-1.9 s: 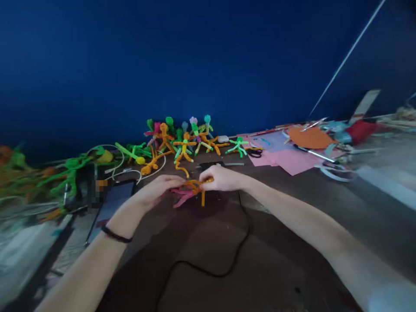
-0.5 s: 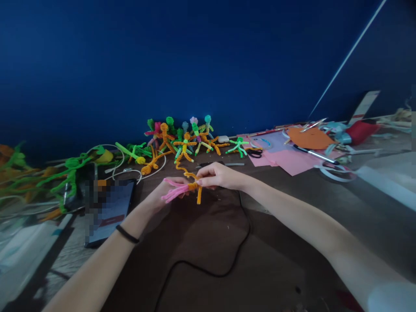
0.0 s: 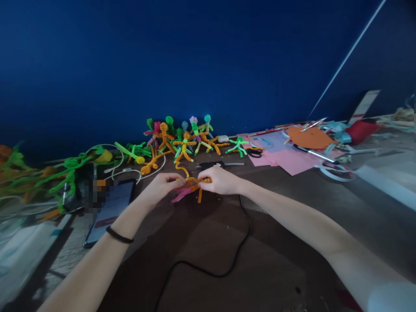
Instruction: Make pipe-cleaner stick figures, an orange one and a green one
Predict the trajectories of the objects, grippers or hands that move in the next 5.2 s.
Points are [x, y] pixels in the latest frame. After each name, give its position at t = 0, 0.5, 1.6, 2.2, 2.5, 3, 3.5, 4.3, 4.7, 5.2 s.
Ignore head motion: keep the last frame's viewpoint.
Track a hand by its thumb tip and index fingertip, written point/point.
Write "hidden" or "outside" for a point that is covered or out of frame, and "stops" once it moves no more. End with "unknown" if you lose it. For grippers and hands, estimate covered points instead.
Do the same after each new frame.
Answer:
orange and pink pipe-cleaner figure: [193, 185] [198, 177] [191, 190] [192, 190] [195, 188] [196, 183] [194, 169] [193, 169] [193, 169] [192, 172]
right hand: [200, 186]/[201, 190] [199, 178]/[205, 183] [196, 189]/[199, 193] [197, 192]/[200, 193] [196, 189]/[203, 193] [196, 181]/[204, 186] [206, 156]/[202, 159] [192, 176]/[199, 174] [194, 175]/[197, 174] [194, 173]/[196, 173]

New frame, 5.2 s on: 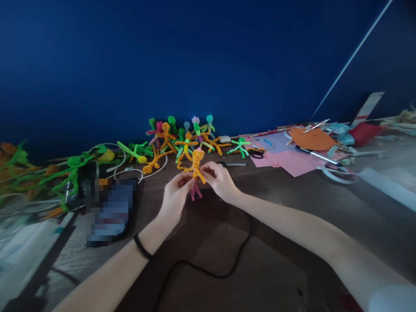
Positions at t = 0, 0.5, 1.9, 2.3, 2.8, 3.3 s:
left hand: [198, 180]/[195, 176] [197, 180]/[196, 176] [192, 176]/[192, 177] [198, 180]/[197, 184] [199, 181]/[200, 188] [201, 180]/[202, 188]

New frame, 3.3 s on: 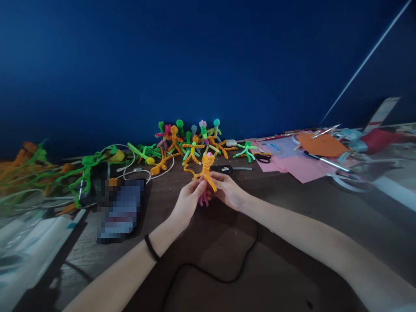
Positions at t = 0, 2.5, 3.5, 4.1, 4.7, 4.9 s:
orange and pink pipe-cleaner figure: [206, 174] [208, 169] [207, 170] [198, 175] [196, 180] [194, 179]
long green pipe cleaner: hidden hidden [156, 160] [183, 170] [180, 184] [179, 182]
right hand: [208, 179]/[204, 181] [210, 172]/[210, 171] [208, 174]/[206, 173] [202, 181]/[197, 180] [197, 188]/[195, 183] [202, 188]/[200, 179]

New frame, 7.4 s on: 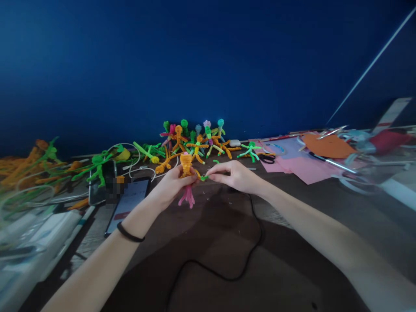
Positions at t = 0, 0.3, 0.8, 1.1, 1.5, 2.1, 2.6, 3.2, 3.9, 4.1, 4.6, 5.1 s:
orange and pink pipe-cleaner figure: [188, 176] [193, 176] [194, 177] [195, 178] [196, 193] [198, 179] [198, 182] [194, 176] [192, 177] [191, 177] stops
long green pipe cleaner: [209, 176] [209, 180] [212, 178] [219, 174] [241, 154] [224, 167] [236, 163] [210, 182] [210, 182] [210, 182] [210, 181] [233, 162]
left hand: [199, 178]/[194, 173] [204, 179]/[202, 177] [206, 182]/[203, 182] [205, 182]/[203, 183] [203, 192]/[202, 196] [207, 183]/[205, 182] [207, 184]/[205, 185] [205, 182]/[202, 176] [207, 181]/[201, 177] stops
right hand: [210, 179]/[206, 179] [212, 179]/[208, 182] [210, 182]/[209, 184] [209, 184]/[208, 186] [210, 193]/[211, 198] [213, 178]/[212, 181] [211, 181]/[210, 183] [212, 181]/[211, 184] [212, 180]/[210, 184] [212, 180]/[209, 184] [211, 181]/[210, 184] [209, 182]/[212, 186]

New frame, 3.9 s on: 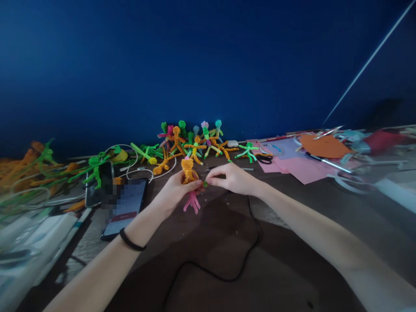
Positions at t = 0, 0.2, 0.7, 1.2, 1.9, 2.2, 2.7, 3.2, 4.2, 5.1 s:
orange and pink pipe-cleaner figure: [189, 179] [188, 178] [187, 178] [186, 176] [182, 176] [184, 177] [183, 177] [181, 176] [188, 177] [190, 177]
long green pipe cleaner: [207, 183] [207, 183] [207, 182] [229, 163] [236, 175] [237, 175] [236, 174] [237, 172] [237, 170] [260, 183]
left hand: [204, 182]/[198, 178] [205, 185]/[197, 179] [205, 186]/[195, 179] [205, 183]/[195, 177] [201, 180]/[198, 174] [202, 182]/[202, 178] [200, 181]/[199, 180] [199, 181]/[195, 180] [203, 183]/[201, 186] [208, 188]/[202, 187]
right hand: [209, 182]/[207, 185] [208, 181]/[206, 185] [208, 182]/[207, 185] [206, 183]/[209, 187] [202, 187]/[203, 196] [204, 187]/[201, 192] [202, 188]/[199, 190] [204, 186]/[202, 184] [205, 184]/[207, 186] [202, 181]/[209, 184]

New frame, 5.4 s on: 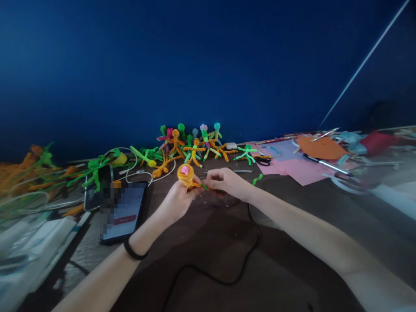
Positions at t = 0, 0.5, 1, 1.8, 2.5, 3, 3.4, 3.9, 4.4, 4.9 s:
orange and pink pipe-cleaner figure: [188, 179] [187, 179] [185, 187] [183, 184] [179, 177] [185, 180] [183, 180] [189, 184] [187, 183] [184, 182]
long green pipe cleaner: [255, 182] [239, 203] [242, 205] [235, 204] [244, 178] [234, 171] [234, 169] [235, 171] [265, 217] [257, 209]
left hand: [204, 188]/[200, 188] [203, 187]/[200, 182] [201, 187]/[204, 184] [201, 185]/[205, 182] [200, 181]/[199, 179] [203, 187]/[202, 186] [206, 189]/[201, 184] [203, 197]/[200, 194] [208, 197]/[204, 191] [208, 191]/[200, 182]
right hand: [202, 185]/[210, 189] [204, 182]/[210, 190] [205, 180]/[210, 190] [205, 188]/[209, 192] [203, 188]/[205, 194] [204, 187]/[204, 187] [204, 186]/[202, 188] [203, 190]/[207, 194] [201, 187]/[213, 193] [205, 182]/[213, 190]

